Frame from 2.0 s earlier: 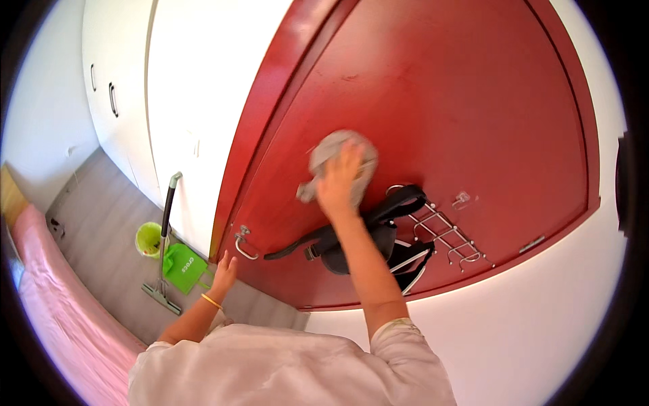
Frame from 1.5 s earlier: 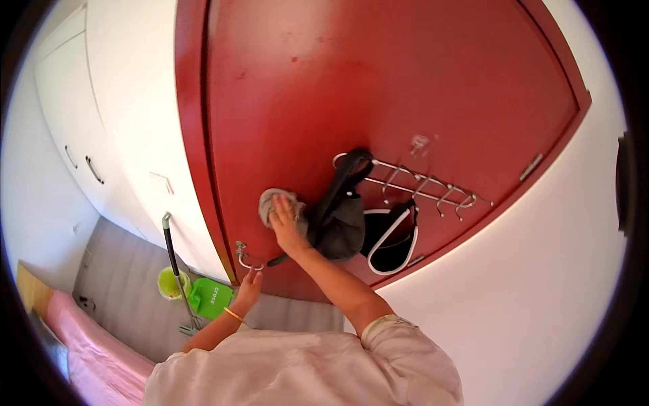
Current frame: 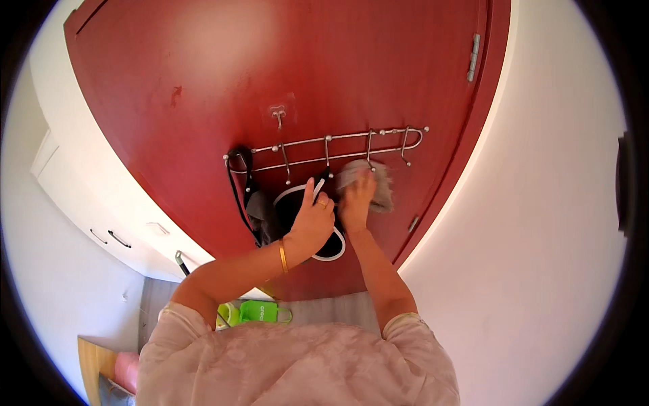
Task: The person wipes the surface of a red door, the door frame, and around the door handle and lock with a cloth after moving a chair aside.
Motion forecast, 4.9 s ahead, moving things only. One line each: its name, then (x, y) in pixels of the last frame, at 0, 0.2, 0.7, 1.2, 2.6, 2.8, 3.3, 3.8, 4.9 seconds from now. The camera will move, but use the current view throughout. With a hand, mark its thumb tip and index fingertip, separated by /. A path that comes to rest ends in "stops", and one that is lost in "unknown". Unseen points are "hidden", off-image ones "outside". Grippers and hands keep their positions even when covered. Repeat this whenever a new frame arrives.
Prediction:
grey cleaning cloth: (365, 183) (392, 180) (395, 181) (398, 181) (436, 105) (454, 135) (448, 126) (395, 210) (430, 170)
black visor with white trim: (312, 223) (304, 234) (303, 249) (316, 247) (341, 218) stops
left hand: (330, 227)/(328, 206) (311, 227)/(318, 213) (298, 209)/(313, 204) (297, 213)/(308, 206) (293, 182)/(299, 171) (294, 180)/(300, 170) (290, 179)/(297, 169) (301, 179)/(309, 170) (242, 305)/(228, 297)
right hand: (351, 192)/(355, 179) (380, 183)/(388, 173) (286, 207)/(286, 193) (386, 178)/(404, 167) (442, 114)/(439, 101) (435, 140)/(445, 128) (432, 131)/(443, 128) (421, 197)/(414, 194) (409, 166)/(420, 160)

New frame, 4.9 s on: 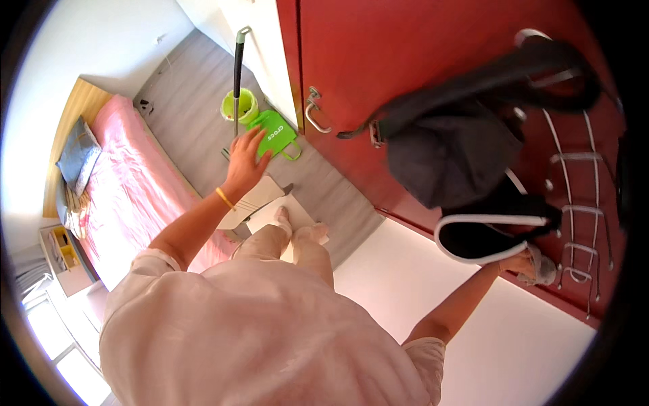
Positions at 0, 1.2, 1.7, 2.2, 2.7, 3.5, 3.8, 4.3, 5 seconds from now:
grey cleaning cloth: (537, 267) (481, 218) (458, 214) (501, 240) (420, 234) (332, 262) (330, 256) (343, 236) (383, 145)
white chair: (266, 206) (266, 206) (266, 206) (266, 206) (262, 215) (233, 221) (218, 217) (212, 211) (177, 210)
left hand: (271, 155)/(264, 131) (233, 177)/(221, 175) (245, 214)/(229, 202) (244, 228)/(228, 218) (208, 196)/(192, 187) (185, 215)/(178, 214) (161, 220)/(156, 220) (158, 216)/(146, 213) (274, 184)/(258, 174)
right hand: (538, 240)/(544, 247) (476, 211)/(484, 216) (449, 212)/(454, 211) (495, 235)/(497, 238) (422, 232)/(432, 225) (332, 261)/(340, 252) (331, 255)/(338, 246) (345, 236)/(355, 226) (380, 149)/(379, 139)

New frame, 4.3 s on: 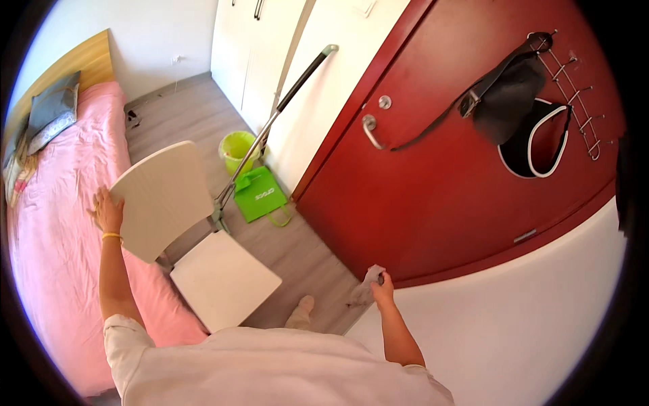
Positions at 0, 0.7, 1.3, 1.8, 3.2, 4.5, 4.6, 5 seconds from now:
grey cleaning cloth: (368, 283) (417, 174) (415, 174) (441, 59) (500, 183) (450, 282) (477, 261) (480, 264)
white chair: (191, 239) (162, 181) stops
left hand: (122, 203)/(109, 190) (296, 212)/(277, 197) (369, 135)/(361, 135) (370, 145)/(368, 145) (352, 130)/(350, 130) (350, 122)/(345, 124) (340, 117)/(335, 119) (343, 122)/(338, 124)
right hand: (372, 281)/(381, 269) (416, 177)/(414, 169) (408, 177)/(409, 174) (437, 56)/(448, 50) (506, 184)/(510, 184) (450, 275)/(455, 279) (481, 255)/(480, 264) (489, 262)/(486, 265)

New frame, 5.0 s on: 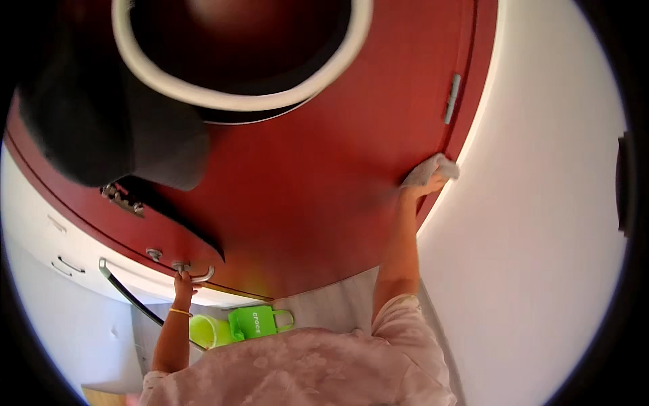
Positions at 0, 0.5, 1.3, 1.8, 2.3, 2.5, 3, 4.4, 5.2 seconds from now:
grey cleaning cloth: (431, 171) (383, 144) (236, 188) (205, 213) (214, 265) (199, 267) (207, 265) (221, 263) (159, 248)
left hand: (184, 269)/(186, 270) (190, 268)/(192, 267) (201, 266)/(202, 269) (202, 266)/(203, 268) (199, 258)/(209, 258) (189, 264)/(208, 252) (182, 255)/(210, 252) (175, 254)/(211, 256) (189, 263)/(197, 258)
right hand: (437, 158)/(437, 158) (370, 143)/(391, 126) (224, 199)/(228, 177) (206, 228)/(195, 216) (219, 272)/(211, 261) (205, 275)/(194, 265) (214, 275)/(207, 269) (226, 268)/(220, 262) (166, 250)/(161, 247)

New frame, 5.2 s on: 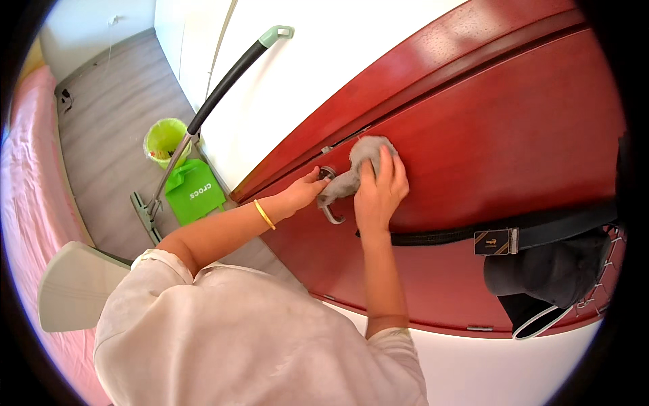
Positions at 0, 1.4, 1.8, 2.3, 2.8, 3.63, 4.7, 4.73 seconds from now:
grey cleaning cloth: (363, 162) (361, 165) (348, 181) (329, 190) (340, 211) (325, 197) (306, 229) (302, 235)
left hand: (327, 178)/(317, 168) (330, 197)/(324, 175) (332, 196)/(324, 175) (325, 178)/(328, 178) (309, 158)/(324, 178) (303, 197)/(310, 211) (300, 220)/(317, 237) (297, 220)/(314, 232)
right hand: (368, 177)/(368, 168) (364, 166)/(363, 157) (344, 190)/(347, 182) (333, 202)/(336, 187) (336, 220)/(339, 209) (330, 214)/(333, 202) (300, 248)/(307, 229) (302, 249)/(309, 230)

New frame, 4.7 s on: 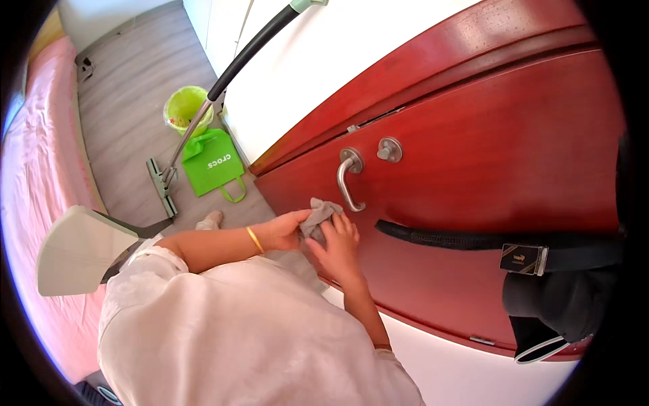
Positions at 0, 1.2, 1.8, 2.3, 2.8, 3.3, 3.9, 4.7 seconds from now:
grey cleaning cloth: (319, 218) (304, 168) (292, 183) (292, 174) (306, 143) (346, 115) (349, 122) (431, 82)
left hand: (316, 201)/(332, 216) (313, 181)/(310, 171) (299, 174)/(301, 180) (294, 168)/(303, 174) (312, 146)/(308, 144) (355, 138)/(340, 119) (357, 135)/(347, 129) (414, 88)/(414, 83)
right hand: (317, 234)/(327, 214) (340, 218)/(360, 182) (342, 223)/(362, 184) (340, 221)/(359, 184) (342, 218)/(362, 182) (339, 216)/(358, 181) (336, 211)/(356, 177) (329, 205)/(351, 171)

